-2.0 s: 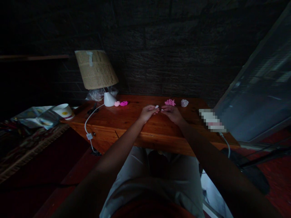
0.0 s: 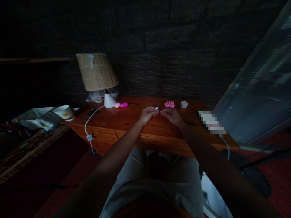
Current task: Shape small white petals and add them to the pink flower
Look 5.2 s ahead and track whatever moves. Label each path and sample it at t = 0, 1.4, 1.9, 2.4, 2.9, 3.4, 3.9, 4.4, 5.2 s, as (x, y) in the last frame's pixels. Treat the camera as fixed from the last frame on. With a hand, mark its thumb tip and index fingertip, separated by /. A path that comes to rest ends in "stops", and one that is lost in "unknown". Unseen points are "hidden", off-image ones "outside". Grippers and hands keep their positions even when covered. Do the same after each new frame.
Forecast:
small white clay flower bud: (156, 108) (156, 108) (157, 109) (156, 108) (157, 108) (156, 107) (154, 99) (155, 101) (159, 104)
small white clay petal: hidden (162, 110) (162, 110) (161, 110) (161, 109) (163, 107) (161, 99) (161, 103) (160, 102)
left hand: (159, 111)/(156, 111) (160, 111)/(157, 110) (160, 111)/(157, 110) (160, 111)/(156, 111) (160, 111)/(157, 110) (158, 108)/(156, 107) (156, 101)/(154, 100) (156, 103)/(156, 102) (159, 106)/(158, 104)
right hand: (160, 111)/(160, 114) (160, 111)/(160, 111) (160, 111)/(161, 114) (160, 111)/(160, 114) (161, 110)/(160, 111) (162, 109)/(162, 109) (161, 99)/(161, 100) (161, 102)/(160, 103) (161, 102)/(161, 102)

